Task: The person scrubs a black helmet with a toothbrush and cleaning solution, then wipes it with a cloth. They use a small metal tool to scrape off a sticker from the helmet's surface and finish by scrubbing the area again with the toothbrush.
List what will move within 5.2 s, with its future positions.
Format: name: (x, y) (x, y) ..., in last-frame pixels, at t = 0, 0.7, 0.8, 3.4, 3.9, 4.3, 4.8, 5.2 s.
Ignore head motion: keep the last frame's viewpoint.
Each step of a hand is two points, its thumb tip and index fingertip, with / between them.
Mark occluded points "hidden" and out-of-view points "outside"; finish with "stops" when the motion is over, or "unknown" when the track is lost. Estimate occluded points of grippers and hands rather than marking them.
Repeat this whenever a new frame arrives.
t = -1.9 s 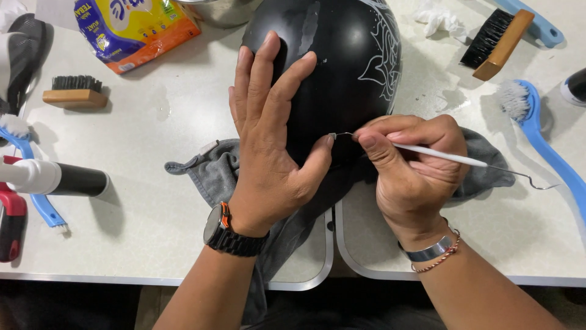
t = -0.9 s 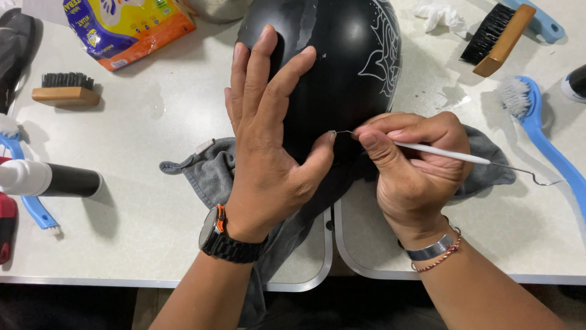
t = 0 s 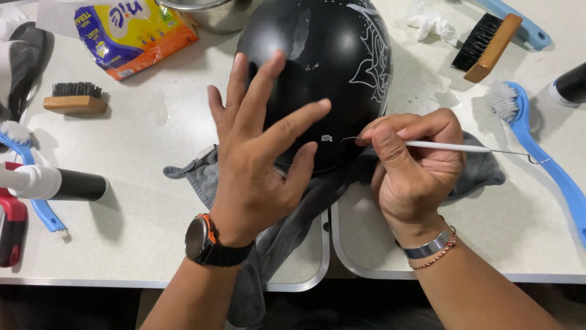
white-handled metal pick tool: (444, 147) (449, 140) (450, 140) hidden (451, 122) (433, 127) (421, 138) (433, 127)
black helmet with white floral design: (314, 78) (332, 81) (332, 81) (276, 79) (276, 79) (284, 59) (277, 55) (279, 57)
left hand: (309, 144)/(327, 107) (335, 116)/(319, 155) (335, 116)/(320, 153) outside/(338, 323) (276, 117)/(264, 49) (299, 117)/(286, 27) (294, 123)/(288, 26) (296, 123)/(289, 27)
right hand: (381, 128)/(404, 138) (387, 124)/(412, 132) (386, 124)/(411, 131) outside/(354, 329) (358, 137)/(378, 130) (344, 128)/(361, 125) (341, 124)/(362, 128) (345, 122)/(369, 126)

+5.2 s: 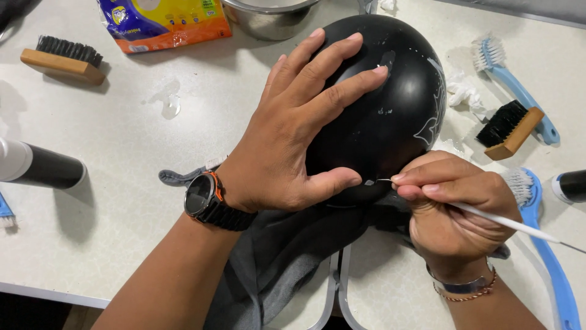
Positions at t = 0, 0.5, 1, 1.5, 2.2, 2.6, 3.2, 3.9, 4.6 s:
white-handled metal pick tool: (499, 220) (495, 226) (485, 234) (482, 243) (475, 243) (476, 243) (476, 242) (477, 239) (478, 237)
right hand: (396, 182)/(425, 196) (395, 186)/(429, 198) (397, 184)/(426, 203) (396, 184)/(423, 207) (394, 181)/(419, 207) (394, 183)/(419, 206) (392, 182)/(418, 206) (396, 181)/(421, 203) (398, 175)/(422, 201)

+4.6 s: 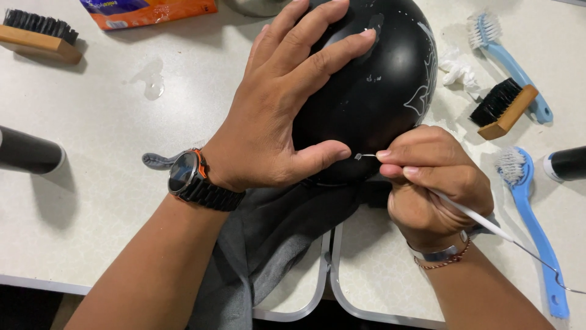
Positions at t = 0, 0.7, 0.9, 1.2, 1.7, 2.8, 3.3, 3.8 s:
white-handled metal pick tool: (469, 212) (469, 209) (469, 212) (464, 214) (462, 219) (475, 206) (470, 193) (472, 204)

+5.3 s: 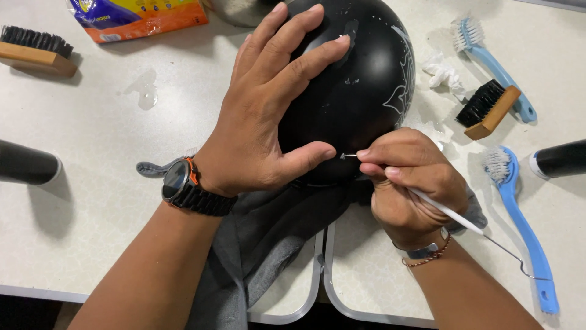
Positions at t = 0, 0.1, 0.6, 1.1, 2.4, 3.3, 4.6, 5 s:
white-handled metal pick tool: (441, 208) (442, 208) (447, 202) (441, 208) (452, 204) (442, 202) (451, 198) (446, 204)

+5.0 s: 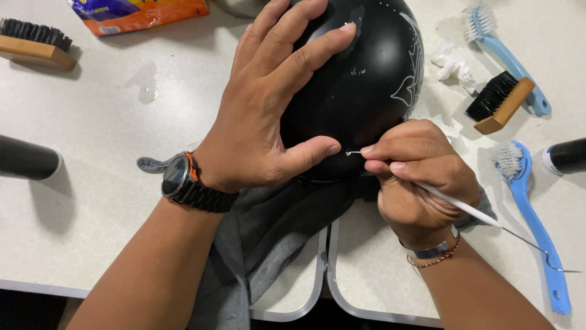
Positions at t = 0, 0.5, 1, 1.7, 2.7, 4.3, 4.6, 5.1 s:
white-handled metal pick tool: (456, 202) (455, 200) (453, 202) (468, 189) (491, 228) (400, 247) (385, 234) (388, 224)
black helmet with white floral design: (345, 79) (345, 78) (346, 80) (346, 79) (329, 86) stops
left hand: (339, 143)/(346, 35) (341, 144)/(346, 36) (341, 145)/(347, 37) (339, 142)/(346, 36) (344, 159)/(336, 168) (252, 289)/(251, 303) (247, 197)/(250, 217) (229, 153)/(234, 170)
right hand: (370, 152)/(404, 175) (369, 149)/(404, 173) (359, 150)/(396, 175) (373, 155)/(412, 168) (423, 224)/(450, 230) (409, 239)/(364, 231) (393, 231)/(358, 232) (384, 200)/(344, 170)

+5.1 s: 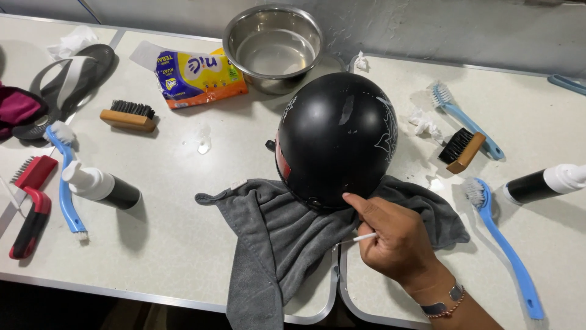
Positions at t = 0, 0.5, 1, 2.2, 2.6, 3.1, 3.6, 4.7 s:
white-handled metal pick tool: (380, 234) (380, 232) (384, 230) (413, 250) (462, 212) (453, 212) (453, 212) hidden
long blue brush with round white bristle head: (504, 244) (504, 244) (504, 244) (504, 244) (504, 244) (502, 236) (517, 233) (484, 233)
black helmet with white floral design: (336, 141) (336, 141) (336, 141) (336, 141) (336, 141) (336, 141) (336, 141) (345, 133)
left hand: (253, 191)/(257, 205) (251, 198)/(256, 207) (253, 199)/(256, 207) (252, 198)/(255, 205) (250, 191)/(255, 209) (222, 231)/(224, 241) (233, 318)/(244, 304) (304, 162)/(325, 148)
right hand: (375, 215)/(346, 194) (374, 209)/(346, 188) (373, 209)/(348, 191) (396, 237)/(380, 224) (474, 231)/(463, 205) (486, 218)/(496, 210) (492, 220)/(504, 202) (442, 217)/(436, 201)

